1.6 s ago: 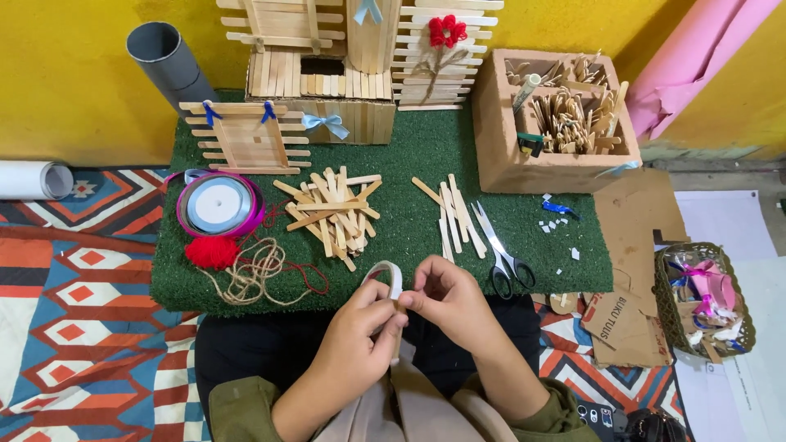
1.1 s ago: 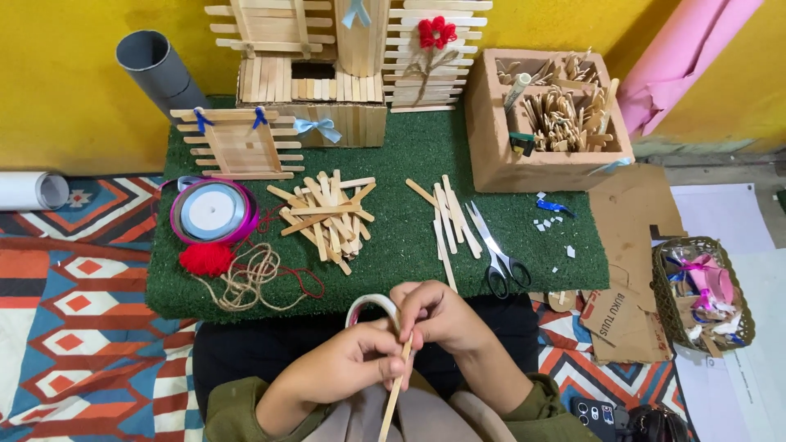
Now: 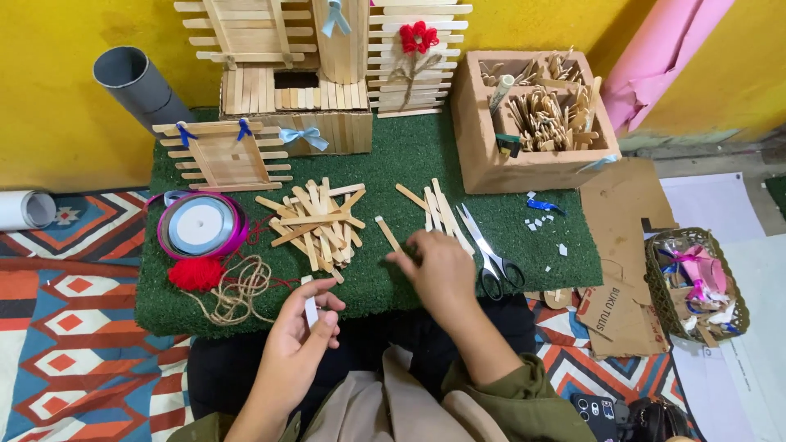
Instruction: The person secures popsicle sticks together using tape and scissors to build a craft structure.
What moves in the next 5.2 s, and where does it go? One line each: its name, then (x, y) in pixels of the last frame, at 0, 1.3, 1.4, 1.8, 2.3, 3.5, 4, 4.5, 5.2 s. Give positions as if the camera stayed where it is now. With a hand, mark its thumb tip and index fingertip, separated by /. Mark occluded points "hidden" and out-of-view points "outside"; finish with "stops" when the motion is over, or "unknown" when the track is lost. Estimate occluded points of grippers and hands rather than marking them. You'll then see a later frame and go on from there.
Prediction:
white tape roll: (309, 304) (297, 306) (297, 301) (297, 297) (305, 298) (321, 309) (354, 307) (352, 301) (372, 321)
wooden popsicle stick: (429, 223) (396, 244) (394, 241) (396, 252) stops
left hand: (332, 319)/(335, 283) (305, 324)/(303, 271) (310, 324)/(295, 264) (311, 323)/(295, 276) (318, 325)/(307, 278) (330, 338)/(318, 276) (370, 345)/(354, 282) (372, 343)/(365, 283) (375, 334)/(376, 307)
right hand: (388, 256)/(416, 249) (411, 254)/(413, 253) (406, 254)/(409, 253) (436, 245)/(443, 241) (436, 252)/(442, 248) (451, 249)/(453, 248) (378, 330)/(367, 299) (377, 331)/(376, 312) (486, 270)/(493, 254)

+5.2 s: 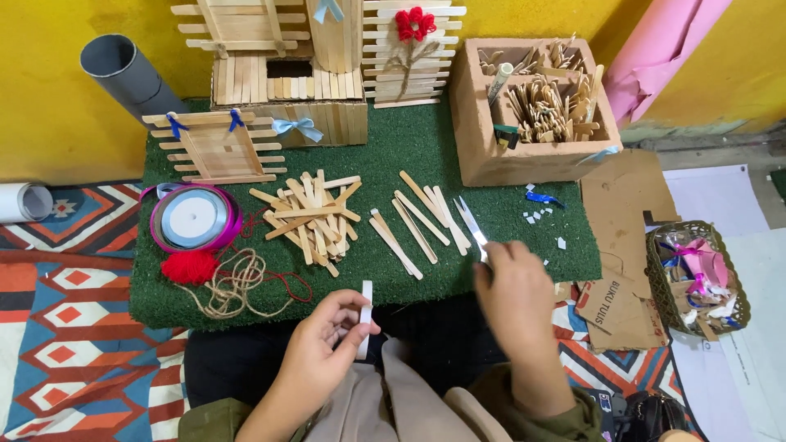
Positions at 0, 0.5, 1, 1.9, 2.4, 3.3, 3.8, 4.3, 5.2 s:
white tape roll: (365, 319) (351, 313) (343, 330) (353, 337) (359, 332) (368, 324) (375, 334) (355, 308) (356, 307)
black-handled scissors: (480, 241) (489, 260) (384, 325) (384, 332) (404, 319) (470, 246) stops
wooden popsicle stick: (418, 231) (418, 231) (418, 231) (418, 231) (418, 231) (418, 231) (418, 231) (415, 225) (367, 336)
left hand: (367, 332)/(369, 305) (351, 325)/(350, 279) (346, 337)/(349, 307) (352, 352)/(363, 318) (355, 347)/(364, 310) (366, 334)/(366, 287) (375, 342)/(373, 283) (361, 326)/(366, 282) (367, 326)/(376, 322)
right hand: (482, 267)/(488, 251) (508, 290)/(500, 260) (405, 372)/(402, 318) (418, 364)/(402, 324) (434, 345)/(415, 299) (451, 265)/(447, 252) (379, 293)/(379, 288) (430, 249)/(433, 232) (397, 310)/(398, 301)

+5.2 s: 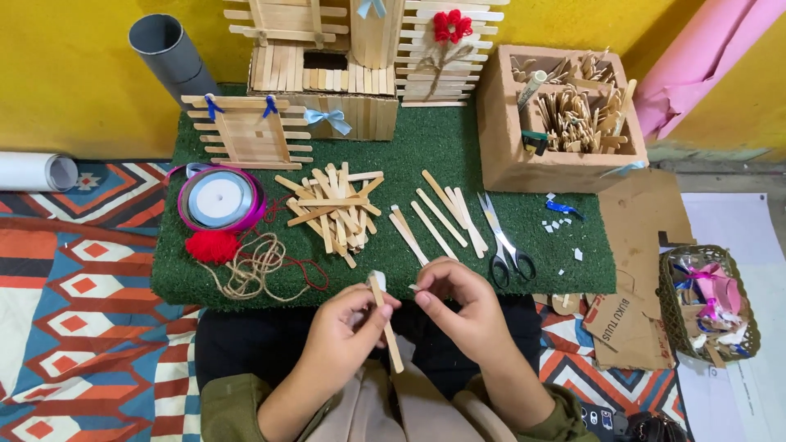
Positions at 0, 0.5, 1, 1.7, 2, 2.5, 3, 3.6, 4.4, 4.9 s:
white tape roll: (378, 295) (388, 310) (390, 323) (408, 344) (374, 296) (377, 296) (376, 285) (379, 293) (388, 313) (393, 320)
black-handled scissors: (502, 242) (502, 242) (502, 242) (502, 242) (502, 242) (502, 242) (502, 242) (508, 235) (484, 294) (433, 320)
wooden popsicle stick: (386, 324) (394, 342) (391, 348) (398, 369) (389, 309) (427, 245) (433, 249) stops
small white tape piece: (414, 286) (394, 295) (396, 302) hidden hidden hidden hidden hidden hidden hidden
left hand: (388, 313)/(396, 311) (395, 332)/(403, 329) (397, 333)/(407, 339) (403, 351)/(412, 359) (386, 306)/(396, 300) (381, 319)/(378, 263) (390, 326)/(386, 262) (382, 318)/(388, 287) (386, 324)/(393, 286) (388, 344)/(402, 304)
right hand: (420, 300)/(421, 291) (402, 304)/(402, 303) (398, 307)/(403, 306) (404, 313)/(385, 286) (404, 339)/(402, 326) (439, 277)/(445, 274) (401, 311)/(398, 286) (495, 267)/(510, 247) (484, 335)/(474, 279) (455, 365)/(443, 318)

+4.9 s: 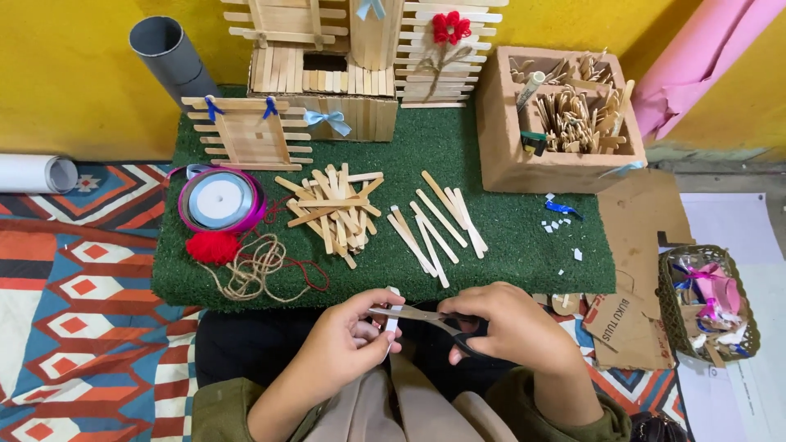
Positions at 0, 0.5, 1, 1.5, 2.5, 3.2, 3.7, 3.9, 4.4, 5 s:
white tape roll: (392, 319) (392, 319) (394, 315) (401, 338) (396, 338) (393, 339) (391, 314) (389, 309) (387, 307) (375, 306)
black-handled scissors: (432, 319) (438, 321) (442, 318) (444, 328) (510, 244) (504, 241) stops
small white tape piece: hidden hidden hidden hidden (386, 298) (406, 309) (448, 273) (444, 289) hidden hidden
left hand: (387, 343)/(401, 303) (385, 346)/(403, 313) (391, 342)/(403, 300) (395, 355)/(413, 317) (371, 336)/(388, 290) (389, 347)/(402, 301) (387, 336)/(397, 302) (385, 329)/(397, 295) (378, 323)/(382, 276) (375, 314)/(380, 278)
right hand: (454, 364)/(442, 318) (457, 360)/(441, 318) (466, 349)/(444, 311) (472, 382)/(453, 321) (493, 274)/(526, 256) (404, 309)/(409, 310) (452, 284)/(452, 278) (451, 287)/(451, 287) (460, 266)/(463, 247) (449, 279)/(453, 257)

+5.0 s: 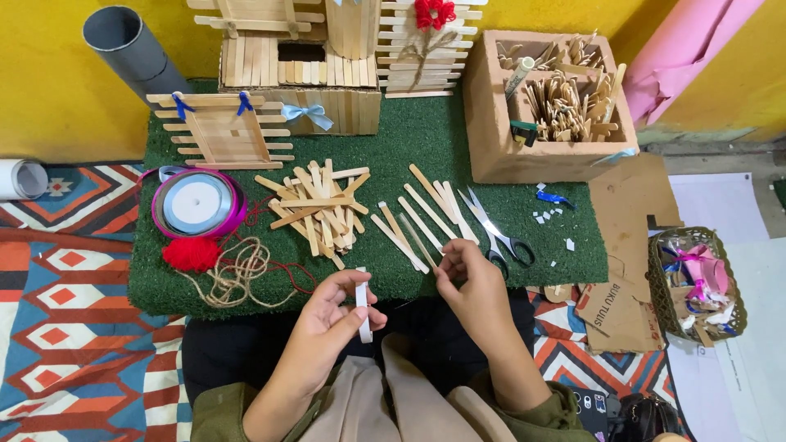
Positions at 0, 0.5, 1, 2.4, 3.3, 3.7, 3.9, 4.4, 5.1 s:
white tape roll: (364, 306) (373, 302) (369, 300) (361, 286) (374, 285) (376, 303) (372, 304) (361, 304) (370, 320)
black-handled scissors: (495, 233) (495, 233) (495, 233) (495, 233) (495, 233) (495, 233) (496, 231) (516, 252) (410, 319)
wooden popsicle stick: (419, 244) (367, 288) (363, 288) (406, 249) (402, 234) stops
small white tape piece: hidden (409, 293) (393, 308) hidden hidden hidden hidden hidden hidden
left hand: (364, 315)/(367, 277) (376, 304)/(371, 302) (377, 302)/(369, 300) (371, 309)/(375, 280) (384, 326)/(385, 283) (381, 321)/(382, 305) (372, 313)/(373, 293) (358, 307)/(363, 285) (372, 329)/(381, 303)
right hand: (439, 274)/(443, 251) (417, 310)/(414, 297) (401, 318)/(405, 317) (434, 289)/(432, 280) (394, 307)/(394, 295) (448, 275)/(456, 252) (502, 259)/(512, 241) (528, 284)/(526, 251) (439, 363)/(425, 318)

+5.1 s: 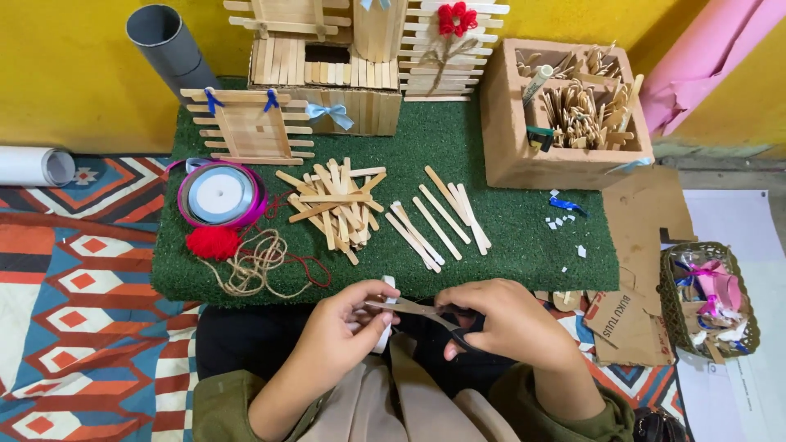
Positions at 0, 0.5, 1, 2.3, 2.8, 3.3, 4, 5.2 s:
white tape roll: (386, 314) (392, 318) (394, 324) (410, 328) (386, 296) (390, 287) (389, 290) (390, 280)
black-handled scissors: (427, 312) (433, 315) (434, 314) (509, 224) stops
wooden popsicle stick: (445, 214) (445, 214) (445, 214) (445, 214) (443, 210) (396, 306) (401, 308) (404, 319)
small white tape piece: hidden hidden hidden (410, 271) (417, 278) (423, 284) (397, 274) (405, 281)
left hand: (387, 323)/(398, 298) (390, 329)/(400, 306) (390, 335)/(404, 309) (410, 334)/(397, 255) (386, 304)/(392, 264) (398, 306)/(406, 314) (399, 316)/(404, 313) (406, 321)/(403, 328)
right hand: (452, 360)/(440, 315) (451, 362)/(442, 317) (455, 360)/(443, 310) (411, 281)/(414, 274) (461, 236)/(465, 227) (427, 301)/(428, 289) (404, 281)/(406, 283) (407, 287)/(409, 288)

